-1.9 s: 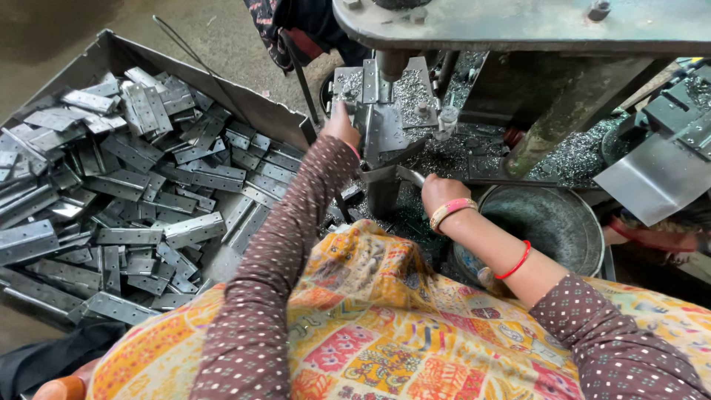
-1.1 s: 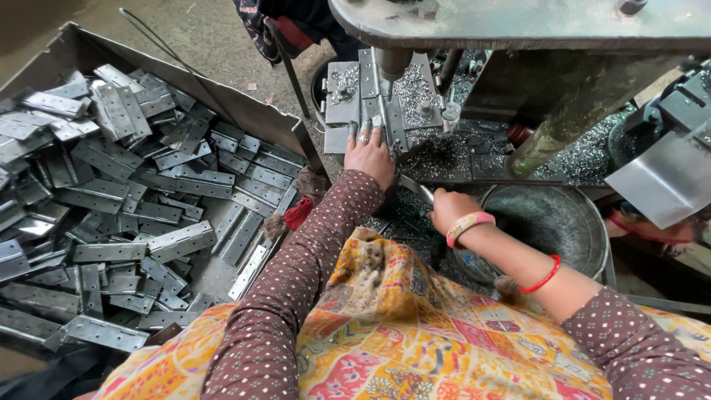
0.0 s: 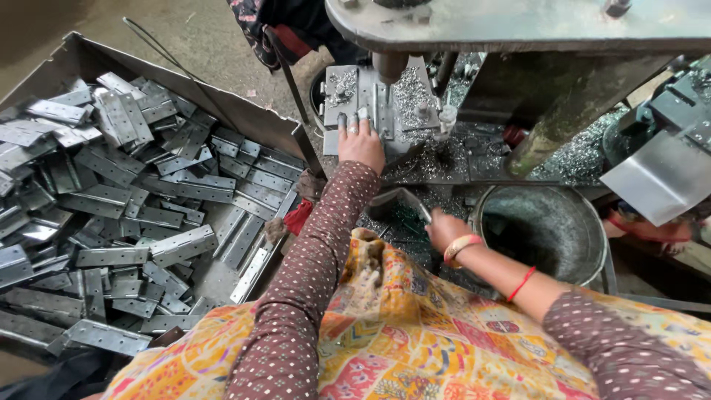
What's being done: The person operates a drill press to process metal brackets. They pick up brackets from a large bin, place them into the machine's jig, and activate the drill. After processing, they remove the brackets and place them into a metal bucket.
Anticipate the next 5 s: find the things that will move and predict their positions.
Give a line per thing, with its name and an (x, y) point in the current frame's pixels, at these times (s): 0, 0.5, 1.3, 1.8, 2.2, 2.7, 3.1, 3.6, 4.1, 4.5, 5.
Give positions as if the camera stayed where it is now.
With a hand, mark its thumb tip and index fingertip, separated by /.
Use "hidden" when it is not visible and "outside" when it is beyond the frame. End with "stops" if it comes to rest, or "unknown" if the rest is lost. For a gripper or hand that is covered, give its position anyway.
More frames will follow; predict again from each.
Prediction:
bent metal feed lever: (407, 197) (405, 200) (404, 190) (405, 197) (406, 193) (408, 183) (409, 193) (407, 197) (420, 179) stops
perforated steel bracket: (377, 111) (375, 109) (378, 98) (377, 94) (375, 79) (375, 84) (376, 84) (375, 81) (384, 127) (405, 134) (355, 117)
left hand: (376, 138)/(369, 132) (375, 143)/(370, 139) (380, 132)/(375, 130) (377, 133)/(375, 130) (378, 116)/(369, 121) (370, 118)/(367, 119) (368, 117)/(368, 120) (370, 115)/(369, 115) (387, 167)/(382, 151) (402, 151)/(399, 140) (346, 113)/(332, 96)
right hand: (426, 228)/(437, 221) (423, 231)/(435, 224) (423, 221)/(436, 211) (424, 228)/(436, 220) (424, 226)/(435, 218) (425, 219)/(437, 202) (426, 228)/(437, 217) (424, 230)/(435, 221) (432, 157)/(447, 143) (448, 150)/(462, 140) (448, 148)/(463, 136)

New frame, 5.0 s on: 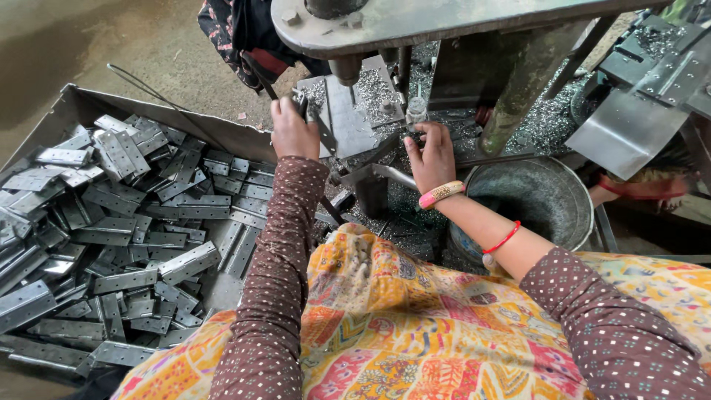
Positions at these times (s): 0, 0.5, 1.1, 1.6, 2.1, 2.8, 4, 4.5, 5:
bent metal feed lever: (388, 171) (388, 171) (388, 171) (388, 171) (384, 191) (382, 187) (384, 194) (382, 192) (389, 175)
perforated steel bracket: (318, 124) (335, 138) (352, 136) (356, 129) (344, 121) (341, 111) (341, 102) (331, 86) (338, 90)
left hand: (308, 122)/(292, 109) (327, 151)/(311, 133) (371, 171)/(348, 174) (359, 144)/(349, 138) (348, 146)/(340, 140) (342, 139)/(337, 135) (349, 136)/(344, 132) (331, 119)/(332, 118) (237, 163)/(237, 156)
right hand: (407, 139)/(418, 126) (404, 140)/(414, 130) (395, 149)/(405, 139) (394, 176)/(404, 161) (406, 223)/(415, 207) (407, 215)/(415, 204) (406, 222)/(416, 212) (407, 219)/(416, 208) (411, 189)/(422, 168)

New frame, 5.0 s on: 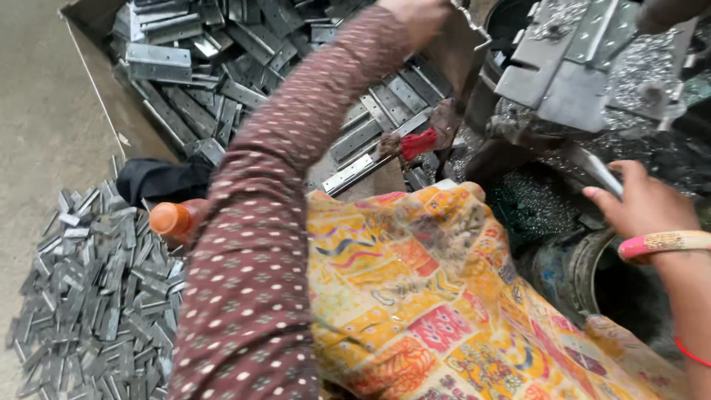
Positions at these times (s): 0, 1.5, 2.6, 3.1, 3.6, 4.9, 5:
bent metal feed lever: (584, 160) (579, 152) (571, 161) (569, 164) (562, 169) (557, 167) (556, 167)
perforated steel bracket: (601, 31) (601, 31) (601, 31) (601, 31) (615, 4) hidden hidden
perforated steel bracket: hidden (577, 63) (614, 76) (600, 83) (604, 75) (618, 47) (618, 43)
left hand: (426, 37)/(430, 27) (522, 57)/(552, 26) (564, 115)/(561, 89) (556, 117)/(552, 95) (565, 102)/(562, 86) (565, 96)/(555, 87) (570, 91)/(560, 84)
right hand: (590, 190)/(618, 175) (581, 191)/(609, 192) (573, 204)/(599, 202) (573, 204)/(596, 203) (564, 213)/(585, 213) (559, 213)/(578, 212) (557, 209)/(582, 205)

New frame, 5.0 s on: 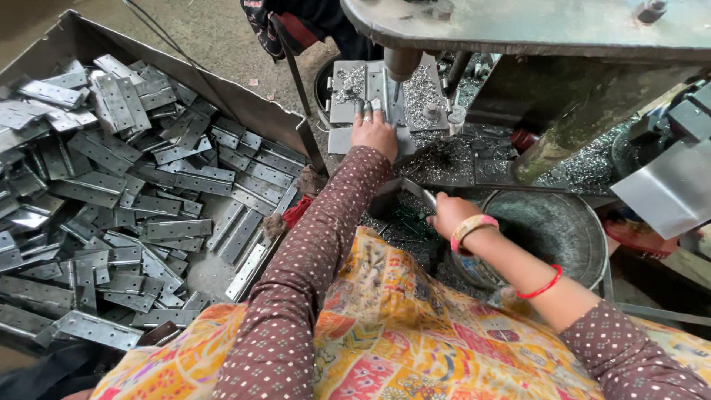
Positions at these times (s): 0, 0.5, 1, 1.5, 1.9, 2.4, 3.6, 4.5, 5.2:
bent metal feed lever: (412, 187) (411, 191) (411, 193) (420, 178) (418, 175) (415, 170) (418, 175) (413, 187) (409, 191)
perforated steel bracket: (386, 98) (391, 92) (375, 79) (389, 117) (387, 107) (379, 116) (366, 122) (390, 115) (384, 100)
left hand: (387, 132)/(380, 129) (388, 130)/(381, 129) (383, 112)/(376, 111) (400, 149)/(389, 138) (399, 135)/(389, 129) (380, 149)/(376, 136) (354, 137)/(340, 108) (390, 153)/(378, 135) (381, 131)/(375, 123)
right hand: (430, 218)/(445, 207) (431, 223)/(444, 216) (429, 228)/(440, 215) (433, 186)/(445, 165) (378, 200)/(381, 185) (431, 200)/(450, 191) (429, 203)/(447, 198) (429, 220)/(443, 220) (428, 227)/(439, 218)

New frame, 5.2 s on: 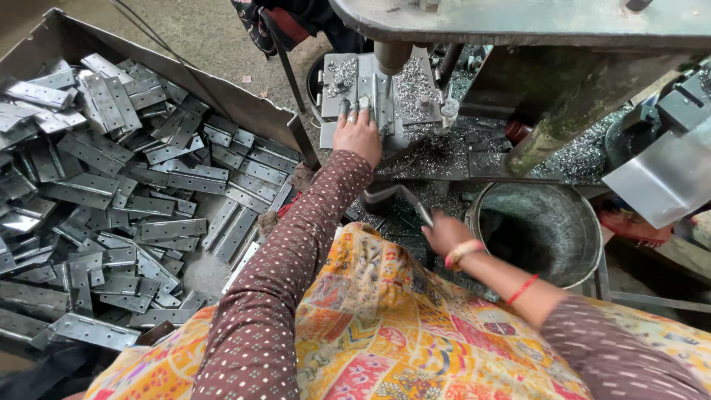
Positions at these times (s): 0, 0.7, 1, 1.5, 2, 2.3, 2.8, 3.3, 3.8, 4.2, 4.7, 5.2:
bent metal feed lever: (405, 192) (403, 193) (406, 191) (405, 192) (439, 168) (449, 169) (458, 169) (445, 175) (442, 175) (432, 177) (418, 182) (422, 184)
perforated steel bracket: (377, 103) (376, 87) (377, 90) (367, 73) (389, 85) stops
perforated steel bracket: (171, 229) (171, 229) (171, 229) (171, 229) (171, 229) (171, 229) (184, 218) (209, 237) (213, 233) (206, 213) (334, 155) (404, 141)
left hand: (375, 134)/(369, 125) (380, 126)/(374, 122) (376, 132)/(374, 125) (367, 113)/(364, 113) (189, 175)/(190, 163) (174, 229)/(180, 218) (194, 221)/(202, 206) (210, 237)/(207, 213) (219, 250)/(225, 228) (203, 222)/(203, 217) (327, 177)/(330, 156) (396, 165)/(391, 139)
right hand: (425, 228)/(436, 218) (423, 226)/(435, 219) (424, 225)/(435, 214) (426, 229)/(438, 215) (456, 196)/(475, 176) (473, 202)/(493, 184) (481, 203)/(504, 193) (465, 205)/(491, 195) (462, 206)/(487, 192) (450, 205)/(469, 192) (434, 207)/(449, 194) (428, 206)/(445, 197)

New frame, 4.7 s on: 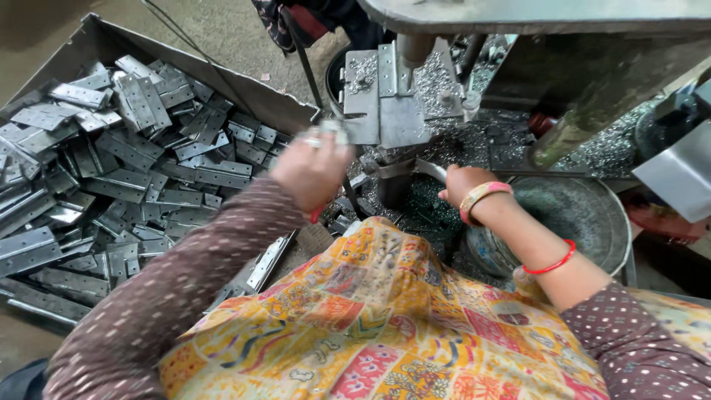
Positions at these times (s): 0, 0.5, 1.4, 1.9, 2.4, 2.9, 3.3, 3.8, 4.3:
bent metal feed lever: (425, 168) (430, 170) (426, 184) (426, 195) (424, 187) (420, 191) (421, 178) (429, 177) (429, 177)
perforated steel bracket: (336, 124) (409, 122) (399, 113) (398, 104) (393, 80) (388, 68) (397, 101) (434, 141) (397, 109)
left hand: (334, 159)/(337, 139) (403, 151)/(399, 126) (394, 141)/(386, 131) (394, 142)/(387, 135) (392, 129)/(390, 116) (387, 108)/(386, 100) (389, 141)/(386, 134) (407, 156)/(412, 143) (373, 126)/(374, 108)
right hand: (441, 194)/(457, 181) (435, 192)/(452, 184) (444, 214)/(457, 205) (442, 227)/(455, 218) (439, 225)/(452, 215) (440, 225)/(452, 208) (440, 195)/(451, 179) (455, 168)/(470, 151) (454, 171)/(467, 155)

